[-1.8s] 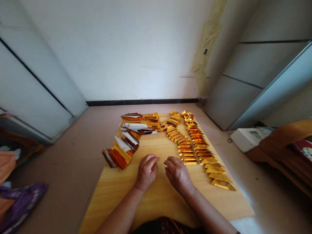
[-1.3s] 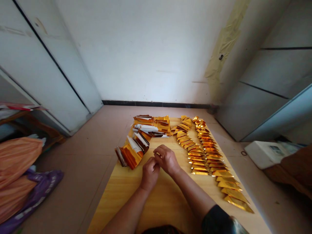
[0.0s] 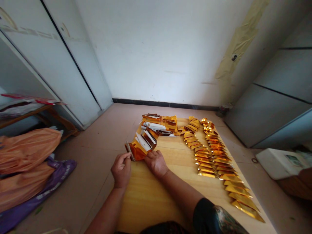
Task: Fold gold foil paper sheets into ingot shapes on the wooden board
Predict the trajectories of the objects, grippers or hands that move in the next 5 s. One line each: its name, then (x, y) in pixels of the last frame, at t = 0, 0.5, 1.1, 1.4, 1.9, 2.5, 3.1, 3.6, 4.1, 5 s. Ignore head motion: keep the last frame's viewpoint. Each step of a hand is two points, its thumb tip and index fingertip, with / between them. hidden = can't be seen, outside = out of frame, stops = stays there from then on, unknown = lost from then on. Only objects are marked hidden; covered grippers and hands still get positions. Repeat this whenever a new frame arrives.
gold foil paper sheet with white back: (140, 151) (145, 148) (168, 157) (172, 162) (177, 169) (183, 152) (179, 143) (176, 139) (176, 139) (178, 154)
left hand: (129, 157)/(131, 154) (139, 159)/(144, 152) (154, 166)/(161, 155) (161, 167)/(165, 159) (172, 159)/(177, 161) (171, 167)/(174, 155) (173, 161)/(174, 147) (172, 157)/(173, 144) (170, 151)/(168, 140) (170, 155)/(178, 153)
right hand: (145, 160)/(146, 162) (152, 158)/(153, 160) (177, 165)/(174, 165) (181, 173)/(176, 169) (170, 179)/(171, 179) (182, 156)/(175, 157) (177, 148)/(172, 149) (175, 143)/(171, 147) (174, 144)/(168, 146) (180, 153)/(183, 143)

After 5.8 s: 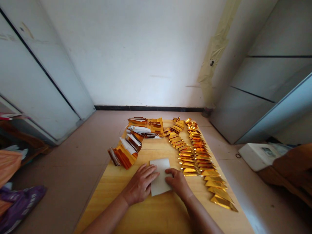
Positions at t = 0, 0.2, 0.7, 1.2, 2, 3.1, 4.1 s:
gold foil paper sheet with white back: (161, 175) (160, 174) (160, 166) stops
left hand: (149, 182)/(160, 174) (147, 181)/(159, 176) (154, 175)/(157, 174) (153, 163)/(153, 152) (154, 164)/(155, 162) (155, 164)/(155, 165) (151, 171)/(155, 160)
right hand: (168, 179)/(164, 172) (165, 176)/(162, 171) (166, 184)/(161, 174) (165, 159)/(166, 162) (166, 158)/(167, 160) (160, 164)/(159, 166) (161, 170)/(166, 166)

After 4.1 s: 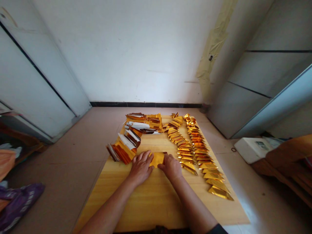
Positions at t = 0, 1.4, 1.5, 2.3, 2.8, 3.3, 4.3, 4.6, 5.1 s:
left hand: (151, 165)/(154, 155) (155, 168)/(154, 155) (155, 167)/(154, 156) (152, 159)/(156, 158) (152, 155)/(154, 148) (152, 155)/(154, 149) (154, 156)/(155, 158) (151, 157)/(156, 156) (152, 157)/(155, 156)
right hand: (161, 165)/(165, 161) (162, 166)/(164, 166) (162, 165)/(164, 165) (164, 158)/(162, 159) (166, 152)/(165, 152) (166, 153)/(165, 153) (162, 154)/(161, 154) (162, 155)/(162, 154) (162, 157)/(162, 155)

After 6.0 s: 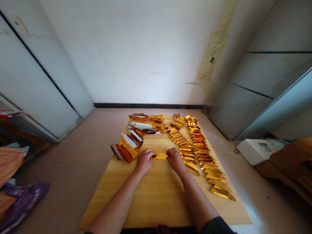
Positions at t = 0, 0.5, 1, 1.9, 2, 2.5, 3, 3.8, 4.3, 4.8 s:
right hand: (171, 156)/(166, 155) (161, 158)/(164, 153) (169, 158)/(166, 155) (169, 161)/(165, 161) (169, 161)/(165, 162) (167, 161)/(166, 163) (167, 156)/(169, 160) (167, 157)/(169, 159) (167, 158)/(169, 159) (170, 156)/(170, 157)

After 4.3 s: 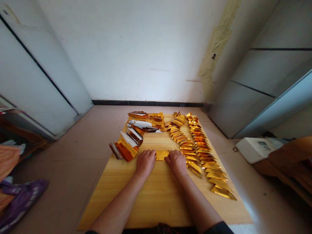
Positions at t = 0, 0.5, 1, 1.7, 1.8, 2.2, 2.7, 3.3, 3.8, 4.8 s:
left hand: (154, 155)/(155, 155) (155, 156)/(156, 157) (157, 161)/(158, 162) (152, 169)/(158, 162) (152, 169)/(158, 162) (152, 168)/(157, 162) (151, 169)/(157, 164) (151, 169)/(157, 163) (153, 165)/(156, 162) (154, 161)/(157, 161)
right hand: (167, 157)/(169, 158) (170, 155)/(170, 156) (166, 156)/(163, 158) (159, 160)/(164, 157) (161, 160)/(164, 157) (170, 159)/(166, 157) (171, 157)/(166, 158) (163, 158)/(166, 157) (166, 158)/(165, 152) (167, 157)/(164, 157)

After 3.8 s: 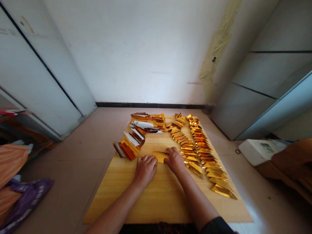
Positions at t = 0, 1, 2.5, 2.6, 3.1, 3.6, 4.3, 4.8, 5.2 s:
right hand: (167, 158)/(166, 152) (168, 157)/(165, 157) (165, 165)/(164, 162) (165, 166)/(164, 162) (166, 167)/(164, 162) (172, 163)/(169, 164) (164, 154)/(163, 149) (162, 157)/(161, 156) (162, 160)/(160, 157)

